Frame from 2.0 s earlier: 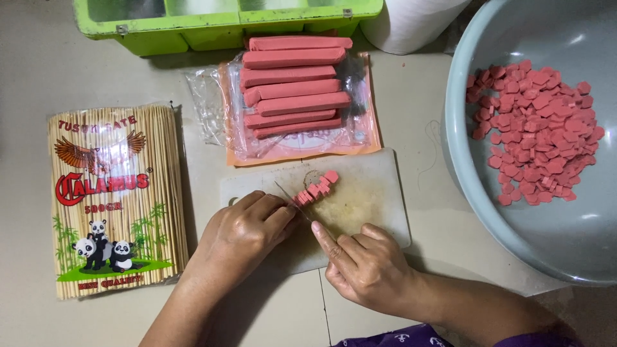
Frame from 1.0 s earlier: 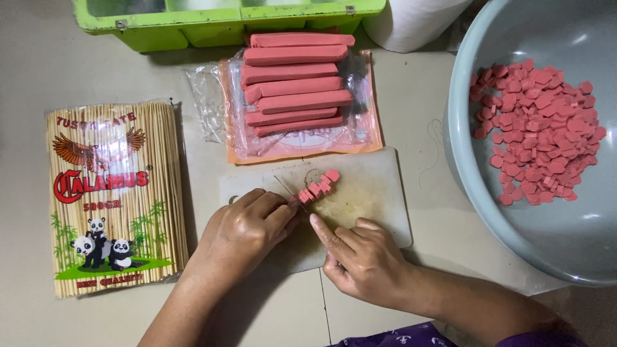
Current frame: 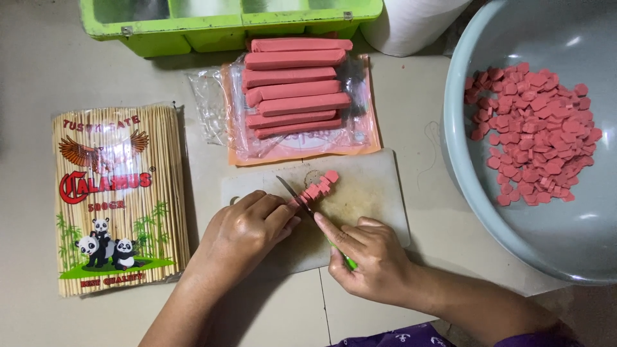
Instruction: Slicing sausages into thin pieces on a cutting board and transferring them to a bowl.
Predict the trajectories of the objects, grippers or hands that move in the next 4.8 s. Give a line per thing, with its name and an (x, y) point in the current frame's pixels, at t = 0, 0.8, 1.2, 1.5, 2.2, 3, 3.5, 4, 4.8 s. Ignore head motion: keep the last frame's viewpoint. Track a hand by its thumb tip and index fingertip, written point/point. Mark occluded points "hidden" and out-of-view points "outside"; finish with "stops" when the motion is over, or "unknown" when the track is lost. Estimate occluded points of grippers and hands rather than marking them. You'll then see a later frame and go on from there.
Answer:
right hand: (334, 245)/(317, 215) (343, 235)/(322, 208) (339, 245)/(329, 209) (337, 245)/(321, 212) (335, 245)/(318, 218) (331, 248)/(312, 222) (329, 248)/(311, 222) (336, 244)/(317, 211) (334, 247)/(317, 220)

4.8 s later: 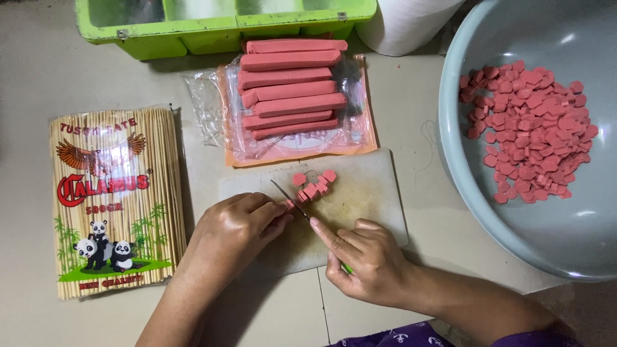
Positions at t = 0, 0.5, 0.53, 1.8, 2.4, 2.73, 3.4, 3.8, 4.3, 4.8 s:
small knife with green handle: (315, 226) (313, 228) (313, 228) (300, 217) (306, 223) (317, 225) (314, 235) (314, 237) (304, 226) (301, 222)
right hand: (331, 247)/(314, 220) (330, 250)/(310, 224) (330, 250)/(310, 225) (316, 239)/(294, 210) (322, 244)/(301, 217) (332, 246)/(313, 219) (334, 257)/(311, 230) (334, 259)/(311, 232) (324, 247)/(300, 220) (318, 243)/(297, 216)

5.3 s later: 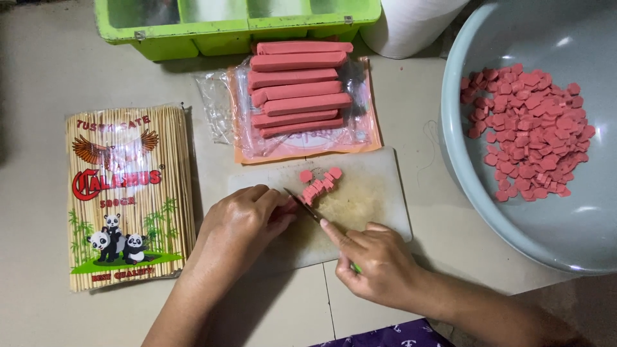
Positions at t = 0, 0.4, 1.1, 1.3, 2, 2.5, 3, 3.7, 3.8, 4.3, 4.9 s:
small knife with green handle: (328, 229) (326, 229) (324, 229) (330, 223) (321, 233) (321, 234) (314, 228) (315, 223) (322, 228) (323, 226) (319, 231)
left hand: (285, 218)/(279, 204) (290, 219)/(280, 205) (288, 217)/(285, 202) (294, 218)/(296, 196) (285, 213)/(274, 209) stops
right hand: (342, 251)/(324, 220) (342, 251)/(322, 221) (342, 250)/(320, 222) (348, 248)/(328, 219) (340, 256)/(320, 228) (342, 259)/(318, 231) (335, 253)/(310, 223) (327, 242)/(310, 210) (332, 243)/(316, 209) (337, 246)/(320, 212) (338, 254)/(317, 227)

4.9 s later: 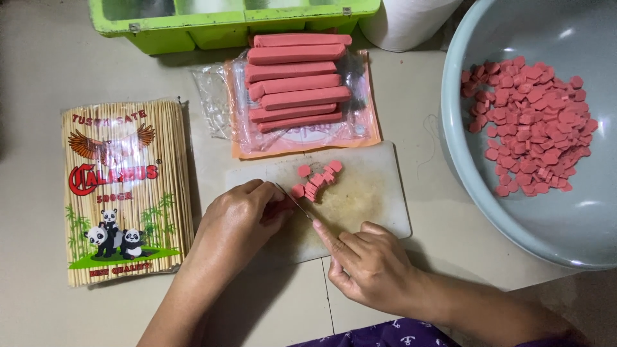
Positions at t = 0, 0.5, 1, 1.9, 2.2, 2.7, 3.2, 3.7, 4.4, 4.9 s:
small knife with green handle: (317, 227) (318, 230) (316, 225) (306, 216) (309, 218) (329, 219) (325, 221) (315, 220) stops
right hand: (337, 250)/(315, 223) (337, 254)/(314, 225) (335, 249)/(311, 219) (323, 237)/(300, 210) (323, 236)/(305, 204) (339, 231)/(323, 198) (336, 237)/(323, 202) (331, 242)/(314, 213) stops

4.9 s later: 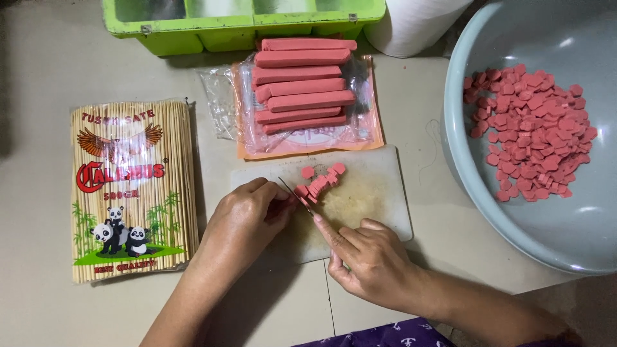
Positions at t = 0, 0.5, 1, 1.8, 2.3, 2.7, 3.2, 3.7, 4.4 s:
small knife with green handle: (319, 224) (316, 221) (317, 221) (328, 238) (325, 237) (326, 237) (325, 236) (317, 227) (321, 233)
right hand: (334, 247)/(315, 216) (331, 245)/(312, 214) (334, 244)/(313, 211) (349, 268)/(324, 234) (346, 265)/(323, 232) (346, 265)/(323, 233) (345, 266)/(322, 230) (331, 255)/(313, 221) (337, 258)/(318, 227)

